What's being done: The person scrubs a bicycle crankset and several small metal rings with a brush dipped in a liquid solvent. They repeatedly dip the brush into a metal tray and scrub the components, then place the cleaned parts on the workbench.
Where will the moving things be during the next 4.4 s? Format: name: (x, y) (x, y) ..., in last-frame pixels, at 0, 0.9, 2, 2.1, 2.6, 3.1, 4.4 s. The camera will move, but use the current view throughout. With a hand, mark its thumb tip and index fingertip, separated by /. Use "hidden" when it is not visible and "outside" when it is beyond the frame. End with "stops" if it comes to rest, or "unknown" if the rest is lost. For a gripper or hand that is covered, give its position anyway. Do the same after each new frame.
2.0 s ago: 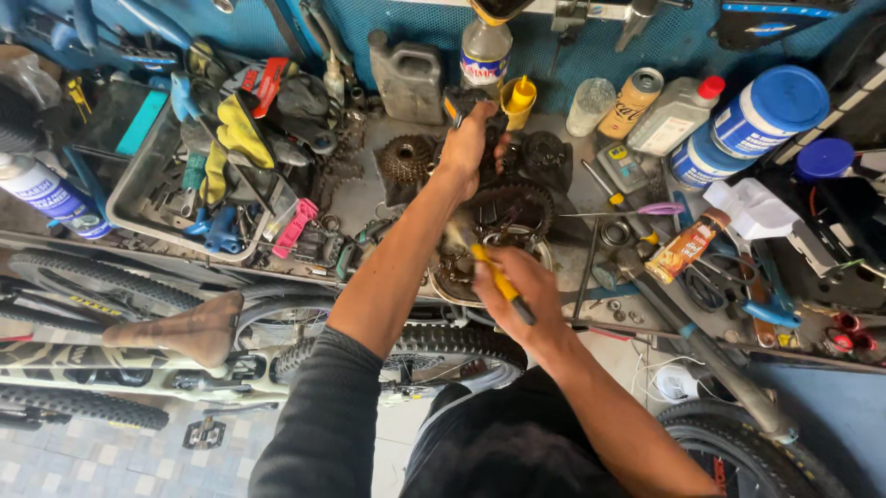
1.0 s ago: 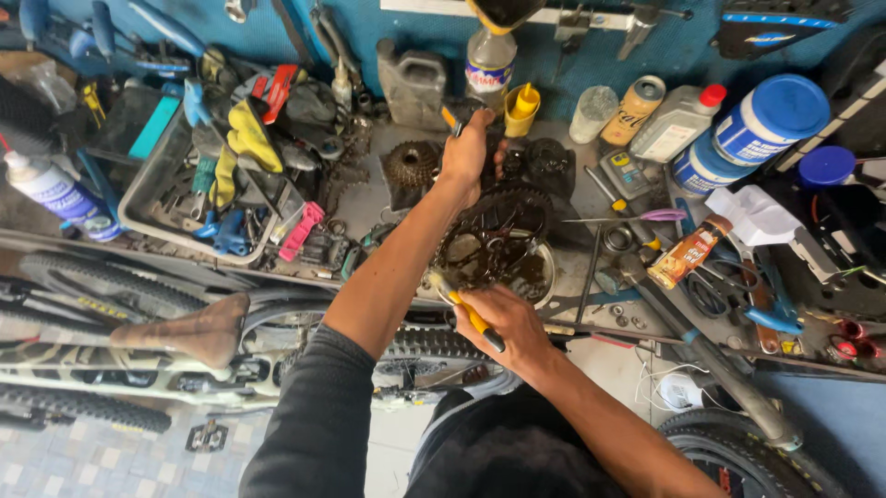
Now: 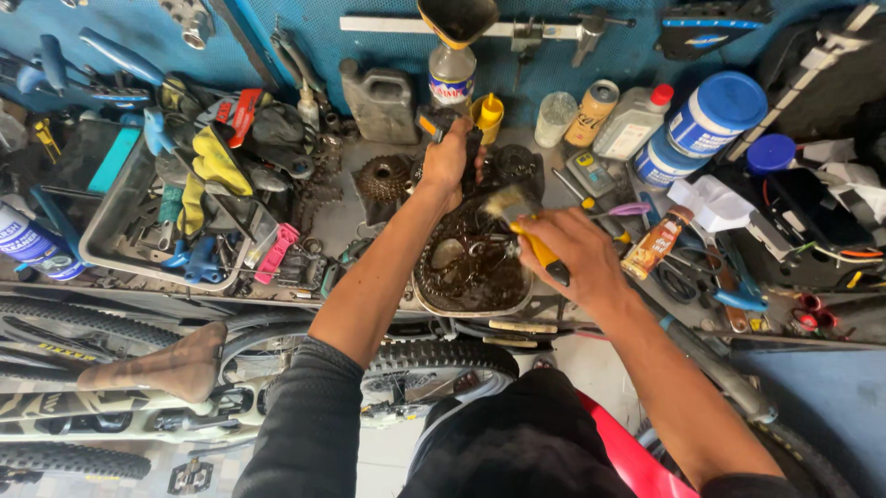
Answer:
yellow-handled brush: (529, 237) (502, 251) (513, 247) (502, 253) (457, 319) (539, 282) (563, 254)
right hand: (513, 250)/(511, 229) (495, 265)/(495, 238) (502, 261)/(502, 235) (496, 264)/(497, 239) (460, 338)/(449, 316) (529, 289)/(528, 274) (555, 256)/(559, 239)

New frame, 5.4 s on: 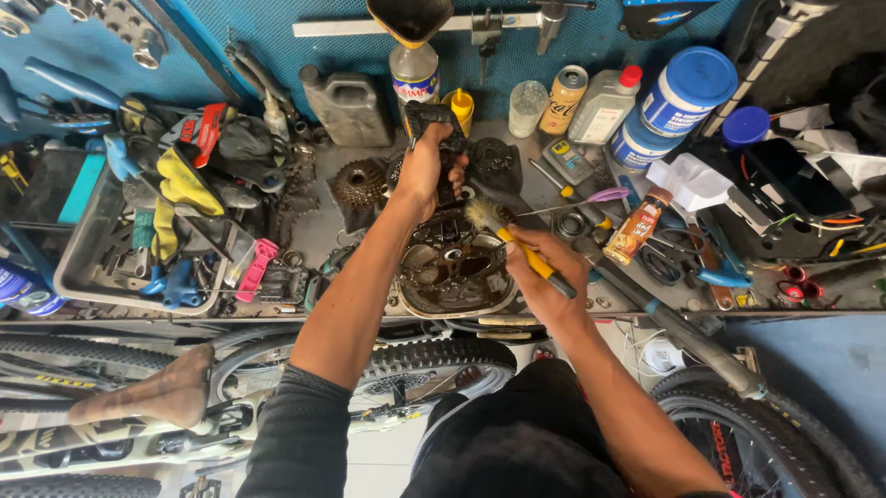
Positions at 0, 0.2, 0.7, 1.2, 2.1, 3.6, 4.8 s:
black bicycle crankset with pedal: (447, 238) (450, 243) (420, 237) (422, 238) (432, 233) (431, 233) (442, 227)
yellow-handled brush: (519, 249) (545, 274) (497, 263) (514, 250) (519, 254) (516, 270) (467, 290)
left hand: (444, 128)/(459, 159) (424, 131)/(442, 162) (371, 133)/(398, 159) (379, 135)/(403, 161) (402, 129)/(421, 158) (400, 121)/(419, 152) (410, 120)/(427, 141)
right hand: (518, 256)/(520, 238) (540, 266)/(538, 257) (491, 270)/(491, 252) (499, 246)/(505, 232) (513, 250)/(514, 244) (505, 273)/(505, 265) (457, 301)/(457, 291)

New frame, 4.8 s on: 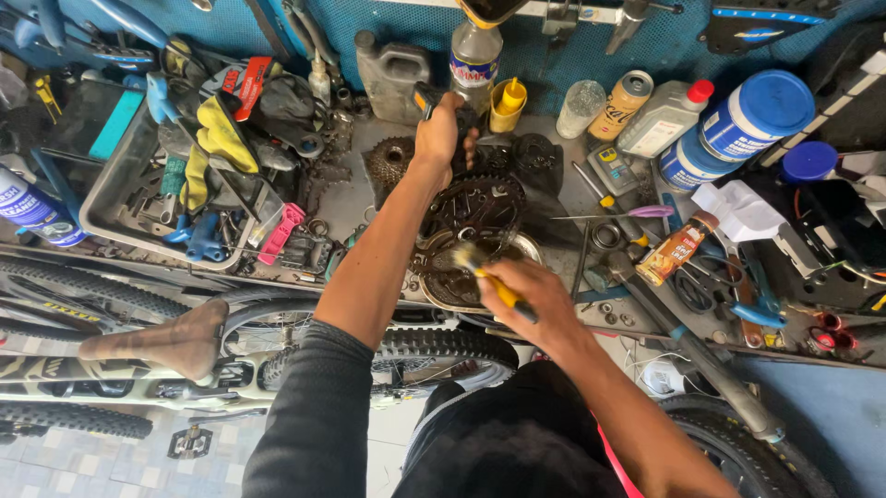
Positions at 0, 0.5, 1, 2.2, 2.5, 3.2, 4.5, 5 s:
yellow-handled brush: (494, 284) (472, 284) (458, 297) (488, 293) (491, 294) (461, 301) (464, 304) (471, 303)
left hand: (457, 98)/(470, 123) (458, 99)/(474, 119) (458, 99)/(477, 112) (456, 100)/(472, 115) (457, 96)/(473, 124) (463, 96)/(479, 108) (472, 98)/(485, 124) (471, 98)/(484, 130)
right hand: (482, 293)/(483, 282) (461, 290)/(464, 278) (456, 296)/(460, 283) (481, 297)/(483, 287) (481, 297)/(484, 288) (455, 310)/(456, 294) (461, 309)/(462, 292) (464, 309)/(465, 295)

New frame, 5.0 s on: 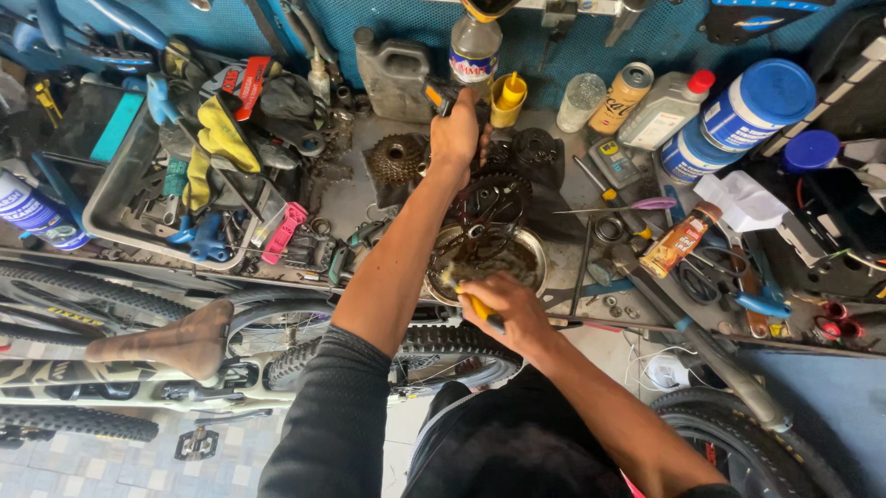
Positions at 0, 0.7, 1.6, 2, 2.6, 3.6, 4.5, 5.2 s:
black bicycle crankset with pedal: (482, 210) (482, 211) (466, 211) (464, 227) stops
yellow-handled brush: (473, 299) (497, 290) (556, 261) (557, 261) (521, 290) (554, 257) (537, 286) (505, 281)
left hand: (471, 93)/(484, 125) (470, 95)/(483, 119) (426, 87)/(451, 119) (398, 121)/(425, 144) (388, 119)/(413, 142) (391, 119)/(416, 141) (395, 116)/(419, 140) (402, 110)/(426, 138)
right hand: (467, 305)/(467, 291) (491, 296)/(491, 281) (548, 262)/(554, 255) (549, 258)/(552, 254) (515, 284)/(519, 283) (539, 262)/(542, 254) (527, 298)/(532, 279) (497, 287)/(503, 279)

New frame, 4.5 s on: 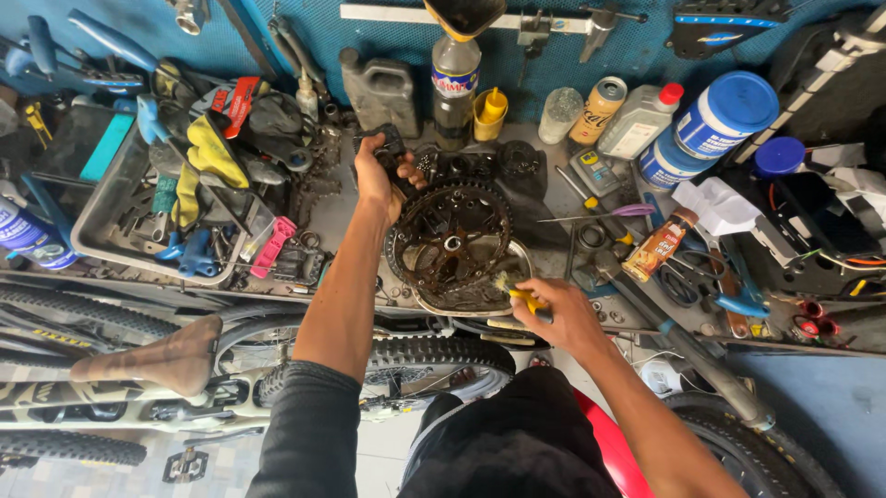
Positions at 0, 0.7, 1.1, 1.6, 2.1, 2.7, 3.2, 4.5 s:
black bicycle crankset with pedal: (448, 235) (449, 234) (451, 237) (455, 238) (459, 238) (465, 235) stops
yellow-handled brush: (523, 296) (492, 291) (491, 297) (493, 297) (519, 301) (478, 314) (457, 310) (503, 296)
left hand: (380, 135)/(404, 157) (387, 129)/(411, 156) (395, 129)/(417, 154) (404, 129)/(426, 155) (409, 127)/(433, 155) (424, 125)/(442, 136) (433, 119)/(453, 145) (429, 119)/(449, 148)
right hand: (513, 308)/(518, 289) (484, 298)/(490, 290) (485, 304)/(489, 293) (484, 299)/(491, 296) (510, 310)/(518, 296) (471, 315)/(477, 301) (453, 316)/(454, 300) (497, 304)/(502, 292)

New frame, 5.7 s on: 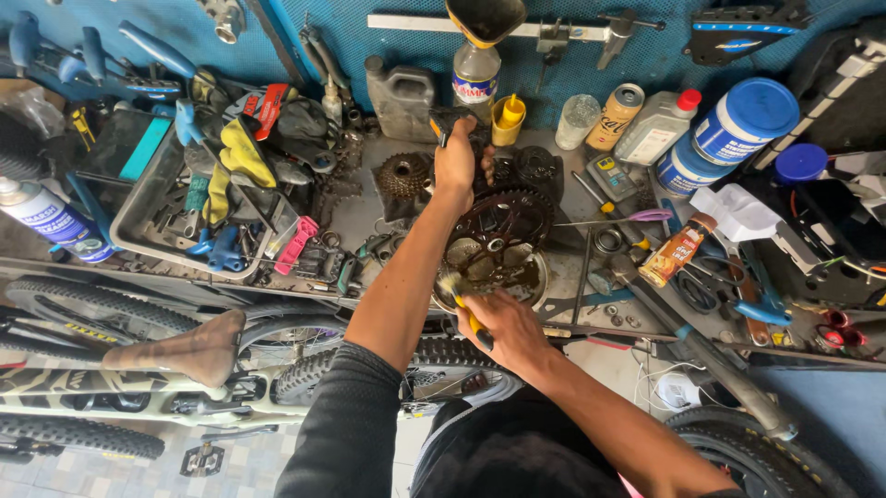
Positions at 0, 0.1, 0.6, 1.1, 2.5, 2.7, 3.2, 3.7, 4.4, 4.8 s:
yellow-handled brush: (467, 310) (468, 311) (504, 311) (511, 249) (540, 230) (571, 237) (571, 254) (572, 253) (532, 279) (556, 272)
left hand: (468, 119)/(483, 144) (468, 120)/(485, 146) (461, 120)/(480, 142) (464, 121)/(481, 144) (453, 122)/(471, 147) (449, 126)/(468, 148) (446, 123)/(465, 149) (441, 127)/(462, 153) stops
right hand: (458, 313)/(461, 301) (460, 312)/(464, 300) (499, 312)/(510, 309) (501, 258)/(504, 249) (539, 227)/(539, 219) (566, 229)/(565, 225) (569, 245)/(564, 245) (566, 257)/(565, 252) (527, 277)/(529, 269) (550, 266)/(553, 257)

